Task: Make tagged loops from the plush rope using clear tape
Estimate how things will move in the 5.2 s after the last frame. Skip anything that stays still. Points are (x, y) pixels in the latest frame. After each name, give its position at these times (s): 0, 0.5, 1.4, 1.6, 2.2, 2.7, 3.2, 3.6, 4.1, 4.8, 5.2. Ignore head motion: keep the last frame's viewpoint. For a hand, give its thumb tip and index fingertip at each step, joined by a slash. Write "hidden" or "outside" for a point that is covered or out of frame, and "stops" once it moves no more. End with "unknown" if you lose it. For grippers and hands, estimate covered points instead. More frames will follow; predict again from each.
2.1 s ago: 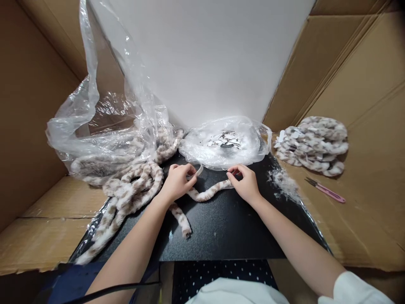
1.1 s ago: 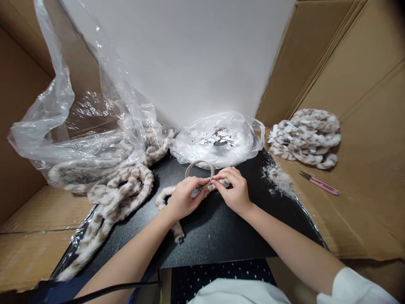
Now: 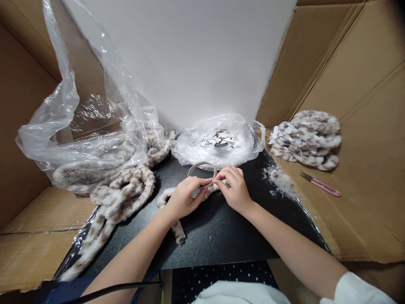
roll of clear tape: (202, 174) (205, 178) (196, 167) (195, 166) (200, 169) (200, 170) (202, 176) (202, 174) (199, 177) (203, 173) (206, 182)
left hand: (206, 188)/(211, 183) (201, 184)/(204, 186) (199, 178)/(199, 183) (200, 180)/(200, 184) (205, 183)/(202, 187) (206, 184)/(203, 187) (210, 191)/(206, 192) (206, 188)/(204, 191) (203, 180)/(197, 193) (205, 188)/(201, 194) (209, 200)/(201, 203)
right hand: (214, 179)/(217, 182) (214, 178)/(218, 185) (211, 200)/(219, 204) (224, 183)/(232, 195) (214, 189)/(215, 190) (215, 183)/(216, 186) (217, 190)/(218, 195) (216, 186)/(217, 193) (212, 183)/(214, 190) (227, 172)/(239, 153) (223, 191)/(241, 148)

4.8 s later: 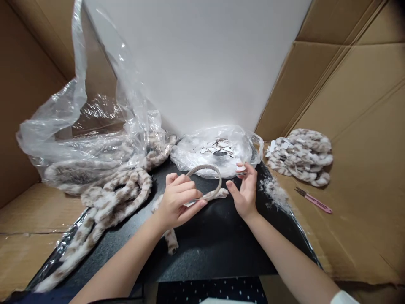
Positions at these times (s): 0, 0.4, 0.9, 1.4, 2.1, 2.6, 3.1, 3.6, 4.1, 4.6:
roll of clear tape: (204, 182) (207, 192) (206, 195) (172, 172) (167, 177) stops
short spotted plush rope: (162, 199) (162, 199) (162, 199) (162, 199) (178, 198) (178, 197) (178, 199) (176, 198) stops
left hand: (205, 197)/(200, 203) (208, 210)/(200, 212) (208, 216)/(201, 216) (179, 177)/(174, 182) (214, 187)/(209, 193) (216, 189)/(211, 195) (216, 189)/(209, 201) (216, 188)/(209, 197) (215, 187)/(212, 194) (215, 187)/(211, 200)
right hand: (227, 182)/(240, 164) (224, 202)/(242, 160) (224, 206)/(241, 160) (240, 170)/(240, 167) (226, 183)/(243, 152) (221, 183)/(242, 155) (222, 184)/(244, 162) (220, 186)/(240, 161) (221, 184)/(242, 161) (218, 190)/(231, 169)

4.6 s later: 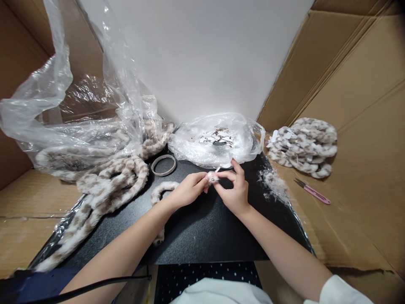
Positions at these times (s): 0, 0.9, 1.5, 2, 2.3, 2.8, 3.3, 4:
left hand: (212, 176)/(208, 189) (213, 178)/(214, 186) (213, 179)/(210, 190) (213, 172)/(214, 172) (214, 173)/(216, 171) (214, 176)/(219, 173) (213, 175)/(217, 174) (212, 173)/(214, 176)
right hand: (215, 179)/(230, 158) (215, 182)/(225, 150) (212, 182)/(220, 153) (213, 177)/(212, 178) (211, 178)/(211, 178) (211, 176)/(213, 176) (210, 178)/(220, 168) (217, 175)/(238, 153)

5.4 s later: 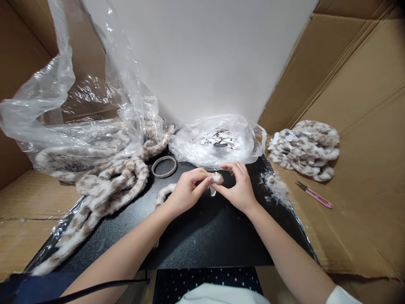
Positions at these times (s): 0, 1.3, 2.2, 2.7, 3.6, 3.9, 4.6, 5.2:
short spotted plush rope: (168, 189) (172, 189) (175, 187) (175, 187) (176, 186) (176, 183) stops
left hand: (214, 179)/(216, 187) (219, 183)/(218, 193) (218, 187)/(219, 188) (219, 183)/(210, 186) (219, 190)/(216, 184) (216, 188)/(210, 189) (215, 183)/(212, 189) (214, 182)/(210, 186)
right hand: (212, 184)/(218, 171) (221, 178)/(222, 187) (216, 175)/(218, 180) (214, 180)/(216, 185) (216, 178)/(216, 180) (214, 180)/(215, 182) (213, 181)/(214, 182) (214, 184)/(214, 184)

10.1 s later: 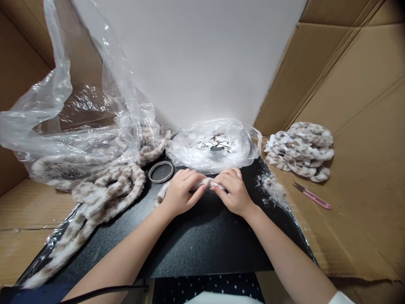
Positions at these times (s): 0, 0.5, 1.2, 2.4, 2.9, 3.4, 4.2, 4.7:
short spotted plush rope: (167, 188) (170, 184) (169, 184) (192, 177) (200, 200) (196, 205) (195, 209) (194, 210)
left hand: (205, 185)/(205, 183) (207, 184)/(202, 193) (207, 186)/(211, 185) (155, 135)/(173, 146) (191, 169)/(195, 168) (198, 174)/(201, 173) (200, 178)/(198, 175) (203, 182)/(200, 173)
right hand: (212, 186)/(213, 190) (209, 187)/(213, 187) (212, 185)/(215, 183) (234, 140)/(229, 140) (212, 173)/(211, 181) (209, 184)/(216, 196) (212, 183)/(219, 195) (209, 187)/(215, 197)

